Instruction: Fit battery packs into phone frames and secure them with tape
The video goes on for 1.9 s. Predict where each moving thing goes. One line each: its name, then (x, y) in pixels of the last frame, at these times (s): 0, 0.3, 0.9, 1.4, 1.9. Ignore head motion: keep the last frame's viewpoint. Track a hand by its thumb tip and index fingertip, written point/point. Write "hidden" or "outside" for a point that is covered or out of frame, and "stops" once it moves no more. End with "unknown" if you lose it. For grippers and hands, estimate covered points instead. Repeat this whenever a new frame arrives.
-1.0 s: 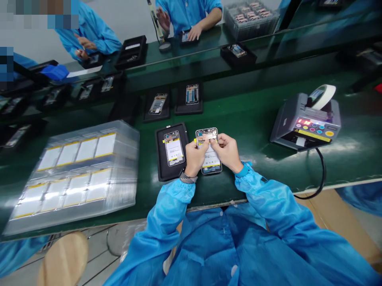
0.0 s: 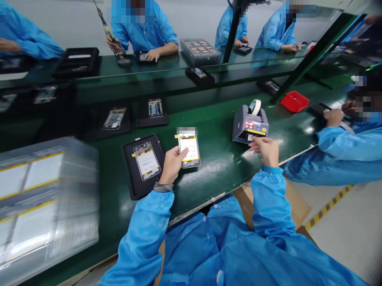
small piece of white tape: (250, 138) (251, 138) (194, 156) (194, 158) hidden
right hand: (250, 135)/(253, 141) (250, 139)/(252, 141) (195, 156)/(198, 159) (195, 155)/(201, 154) (186, 153)/(191, 153)

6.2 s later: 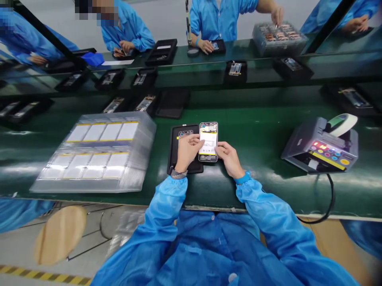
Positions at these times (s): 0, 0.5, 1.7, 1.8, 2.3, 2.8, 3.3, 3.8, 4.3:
phone frame with blue strips: (208, 142) (210, 143) (214, 153) (214, 153) (215, 154) (222, 155) (218, 152) stops
white battery pack with yellow edges: (208, 143) (210, 146) (214, 156) (214, 156) (215, 158) (223, 157) (218, 155) stops
small piece of white tape: (313, 164) (313, 164) (313, 164) (313, 164) (313, 164) (313, 164) (313, 164) (313, 167) (233, 168)
left hand: (205, 141)/(203, 138) (210, 143)/(206, 143) (217, 144)/(216, 145) (217, 144)/(216, 145) (219, 145)/(217, 147) (223, 152)/(222, 147) stops
right hand: (215, 148)/(215, 146) (216, 146)/(217, 147) (218, 145)/(220, 148) (218, 145)/(220, 149) (218, 145)/(220, 149) (222, 142)/(224, 146) (323, 168)/(322, 176) (313, 166)/(314, 171) (236, 169)/(238, 174)

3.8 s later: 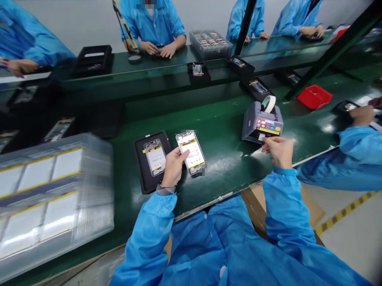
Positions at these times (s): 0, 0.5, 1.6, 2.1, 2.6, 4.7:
phone frame with blue strips: (191, 152) (190, 152) (189, 151) (187, 153) (182, 147) hidden
white battery pack with yellow edges: (192, 154) (192, 153) (190, 154) (188, 155) (182, 149) hidden
small piece of white tape: (262, 138) (207, 160) (198, 164) hidden hidden hidden
left hand: (192, 150)/(190, 145) (192, 150)/(190, 145) (190, 150)/(189, 145) (187, 152)/(186, 145) (181, 146)/(180, 141) outside
right hand: (262, 138)/(264, 141) (210, 161)/(213, 165) (199, 163)/(205, 159) (189, 167)/(192, 159) (182, 163)/(186, 154) (182, 149)/(185, 152)

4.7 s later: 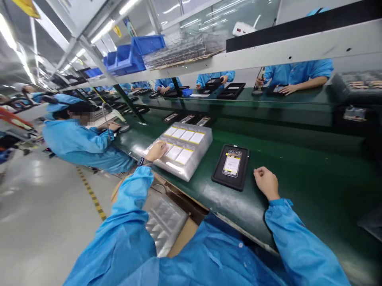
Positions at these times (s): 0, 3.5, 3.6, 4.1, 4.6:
phone frame with blue strips: hidden (283, 135) (264, 145) (253, 161) (259, 160)
white battery pack with yellow edges: hidden (241, 152) (243, 153) (249, 165) (252, 167)
left hand: (168, 149)/(169, 146) (240, 152)/(239, 148) (240, 152)/(240, 148) (251, 166)/(246, 160) (250, 166)/(249, 159)
right hand: (255, 171)/(256, 175) (289, 133)/(287, 134) (272, 147)/(274, 148) (256, 167)/(257, 166) (256, 168)/(257, 167)

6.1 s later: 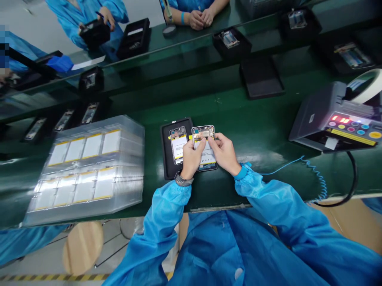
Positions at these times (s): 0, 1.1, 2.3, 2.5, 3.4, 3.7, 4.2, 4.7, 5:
phone frame with blue strips: (205, 148) (205, 148) (205, 149) (205, 150) (196, 139) (201, 138) (201, 139) (206, 141) (205, 140)
white battery pack with yellow edges: (205, 152) (206, 153) (206, 153) (207, 154) (197, 139) (202, 140) (203, 140) (206, 142) (206, 142)
small piece of white tape: (332, 144) (332, 144) (332, 144) (332, 144) (332, 144) (332, 144) (328, 144) (228, 157) (217, 154)
left hand: (207, 138)/(205, 142) (207, 138)/(205, 143) (207, 139)/(204, 145) (207, 140)/(205, 145) (201, 140)/(201, 133) (207, 144)/(204, 135) (208, 144)/(204, 136) (211, 146)/(208, 136) (212, 147)/(208, 136)
right hand: (207, 138)/(209, 142) (206, 139)/(210, 144) (204, 140)/(208, 143) (204, 141)/(210, 144) (202, 151)/(205, 148) (312, 156)/(312, 160) (329, 142)/(331, 149) (228, 158)/(233, 161) (213, 154)/(221, 157)

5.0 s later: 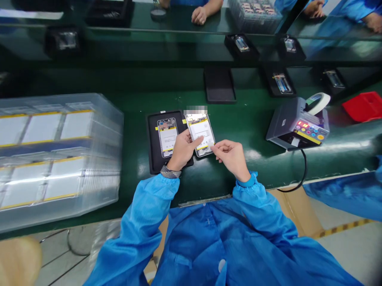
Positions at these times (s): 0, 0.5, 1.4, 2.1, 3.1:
phone frame with blue strips: (201, 133) (201, 133) (200, 133) (200, 134) (192, 127)
white battery pack with yellow edges: (201, 134) (201, 134) (201, 135) (201, 135) (193, 129)
left hand: (208, 139)/(203, 129) (207, 138)/(202, 129) (207, 138)/(203, 129) (207, 138)/(203, 129) (195, 130)/(193, 122)
right hand: (209, 146)/(214, 151) (212, 145)/(216, 149) (210, 145)/(215, 149) (208, 147)/(217, 147) (194, 138)/(201, 136)

